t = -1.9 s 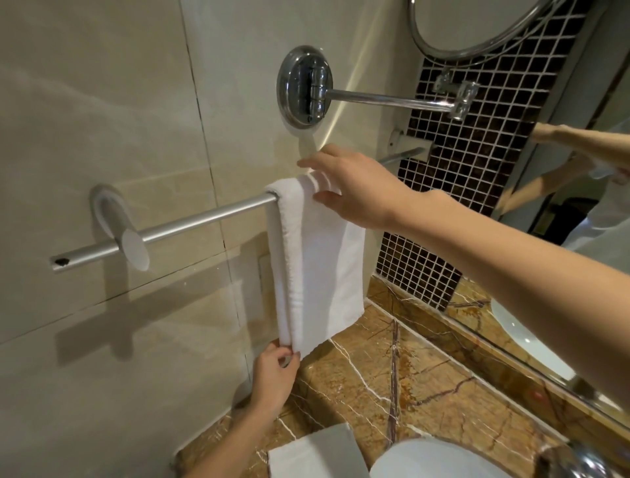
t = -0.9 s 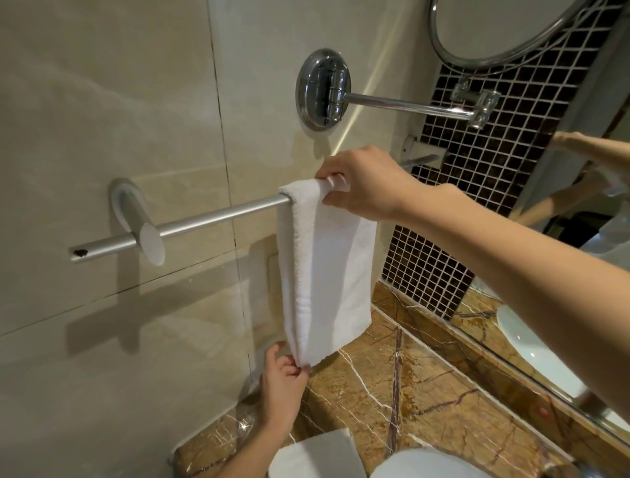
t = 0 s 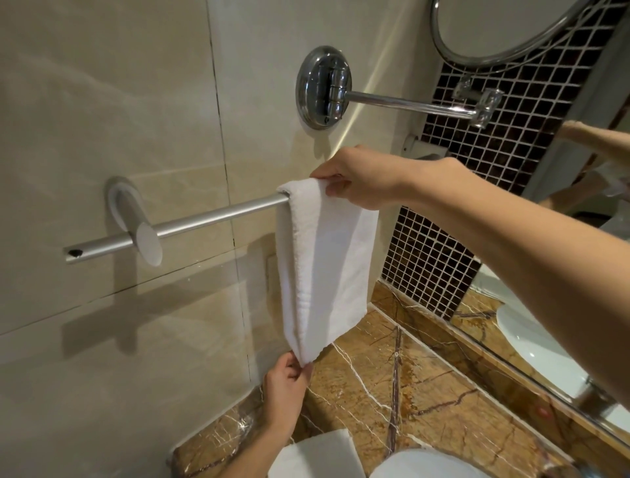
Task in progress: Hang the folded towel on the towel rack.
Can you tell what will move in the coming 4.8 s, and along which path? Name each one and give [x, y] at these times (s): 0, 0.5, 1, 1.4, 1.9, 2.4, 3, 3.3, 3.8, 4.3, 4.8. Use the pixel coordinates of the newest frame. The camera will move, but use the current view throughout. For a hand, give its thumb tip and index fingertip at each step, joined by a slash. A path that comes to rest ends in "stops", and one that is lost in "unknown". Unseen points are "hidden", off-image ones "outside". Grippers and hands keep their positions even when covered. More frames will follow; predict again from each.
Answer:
white folded hand towel: [328, 268] [330, 269] [332, 270] [332, 272] [328, 272] [327, 271] [324, 275] [334, 269] [359, 250] [381, 239] [390, 234]
left hand: [313, 366]/[308, 362] [312, 368]/[314, 376] [318, 380]/[318, 379] [318, 378]/[316, 379] [327, 379]/[322, 373] [311, 371]/[308, 382] [307, 367]/[305, 373] [315, 352]/[311, 359] [342, 331]/[339, 338] [359, 316]/[355, 322] [368, 308]/[363, 314]
right hand: [330, 185]/[323, 191] [339, 184]/[332, 193] [327, 185]/[325, 195] [329, 186]/[320, 186] [330, 193]/[318, 188] [336, 188]/[326, 191] [342, 188]/[322, 182] [355, 188]/[333, 174] [391, 182]/[366, 172] [413, 173]/[392, 157] [426, 170]/[401, 158]

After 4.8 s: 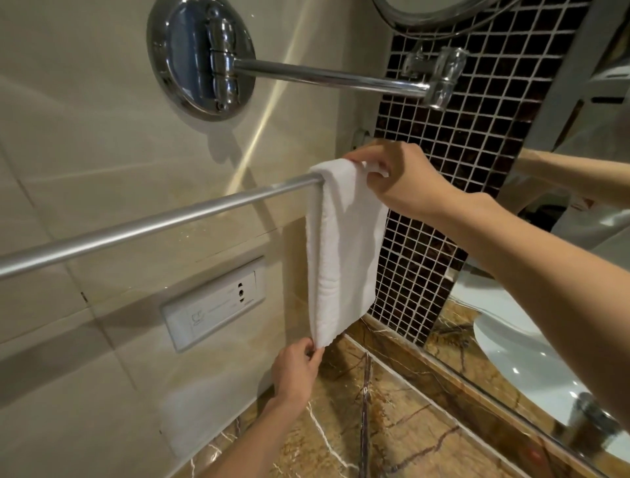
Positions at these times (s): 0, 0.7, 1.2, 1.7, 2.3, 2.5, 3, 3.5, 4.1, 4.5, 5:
left hand: [324, 345]/[318, 352] [327, 345]/[321, 347] [304, 403]/[295, 364] outside outside outside outside outside unknown
right hand: [376, 173]/[344, 158] [362, 193]/[346, 153] [361, 345]/[353, 276] outside outside outside outside outside outside unknown

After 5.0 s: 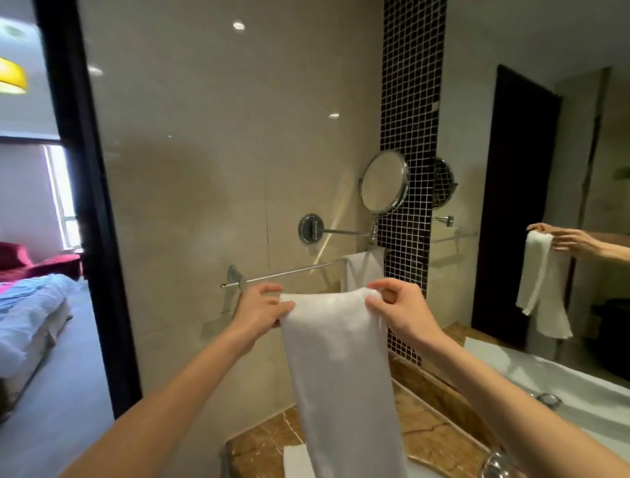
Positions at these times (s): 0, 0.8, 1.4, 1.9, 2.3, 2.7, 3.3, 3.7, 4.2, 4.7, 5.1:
white folded hand towel: [343, 384] [280, 245] [277, 213] [268, 252] [272, 283] [270, 293] [267, 302] [259, 301] [265, 313] [268, 314] [272, 314]
left hand: [294, 305]/[283, 291] [248, 172]/[246, 150] [247, 159]/[238, 126] [247, 213]/[247, 182] [252, 256]/[252, 239] [254, 269]/[260, 260] [263, 277]/[266, 270] [269, 271]/[272, 267] [272, 318]/[276, 312] [266, 376]/[260, 370] [273, 391]/[273, 389]
right hand: [367, 296]/[365, 283] [318, 172]/[318, 160] [302, 150]/[297, 140] [297, 203]/[294, 197] [300, 244]/[296, 239] [307, 262]/[304, 259] [291, 265]/[290, 262] [271, 273]/[271, 275] [271, 271]/[270, 265] [270, 271]/[274, 272] [271, 268]/[278, 271]

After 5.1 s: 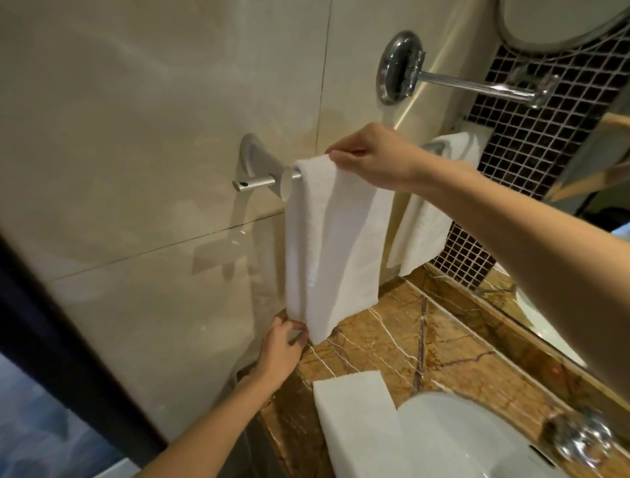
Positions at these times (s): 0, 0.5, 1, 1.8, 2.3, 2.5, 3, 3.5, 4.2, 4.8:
left hand: [308, 333]/[307, 330] [334, 341]/[290, 304] [340, 338]/[304, 311] [319, 337]/[315, 326] [317, 342]/[313, 339] [318, 342]/[312, 342] [317, 340]/[314, 339] [309, 337]/[308, 331] [309, 336]/[310, 339] [314, 336]/[316, 335]
right hand: [334, 151]/[341, 158] [330, 149]/[335, 161] [325, 149]/[317, 143] [323, 149]/[329, 159] [333, 151]/[335, 156] [331, 152]/[324, 152] [334, 152]/[331, 159] [334, 160]/[328, 151] [336, 166]/[332, 152] [342, 165]/[338, 152]

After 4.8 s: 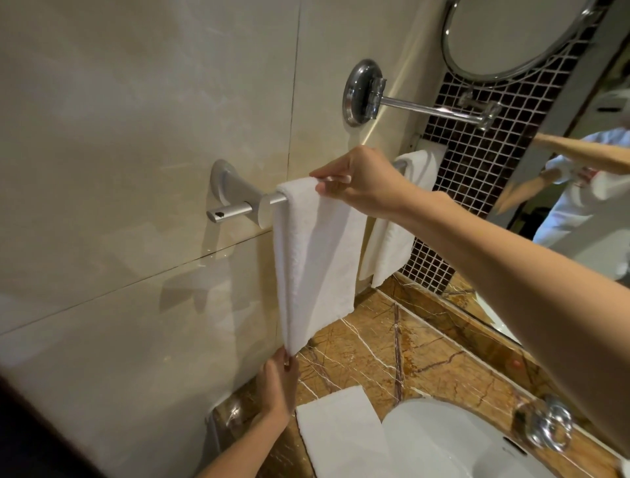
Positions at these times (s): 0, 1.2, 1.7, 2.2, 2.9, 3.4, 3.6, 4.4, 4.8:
white folded hand towel: [317, 264] [357, 237] [372, 228] [372, 229] [366, 238] [390, 250] stops
left hand: [296, 359]/[297, 358] [317, 327]/[317, 328] [327, 315]/[328, 315] [328, 315]/[329, 315] [337, 309]/[329, 308] [345, 357]/[326, 335] [354, 417]/[336, 384] outside outside
right hand: [318, 188]/[312, 174] [353, 176]/[347, 166] [370, 172]/[364, 164] [371, 172]/[365, 161] [391, 201]/[382, 175] [441, 342]/[421, 305] [451, 424]/[431, 376] outside outside

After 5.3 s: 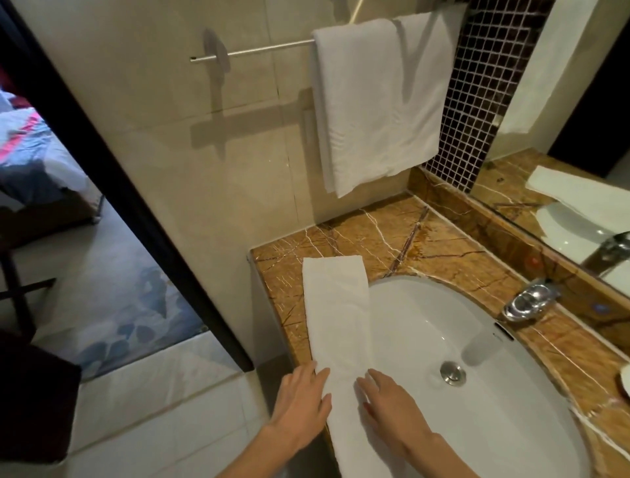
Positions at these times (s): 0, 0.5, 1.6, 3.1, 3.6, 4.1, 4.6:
white towel with wave pattern: [345, 375] [345, 375] [358, 344] outside outside [249, 14] [261, 85]
left hand: [329, 389]/[328, 363] [331, 375]/[330, 356] [311, 266]/[305, 239] outside outside outside [227, 9]/[224, 5]
right hand: [364, 398]/[360, 383] [373, 378]/[380, 372] [397, 272]/[387, 287] outside outside outside [317, 6]/[303, 1]

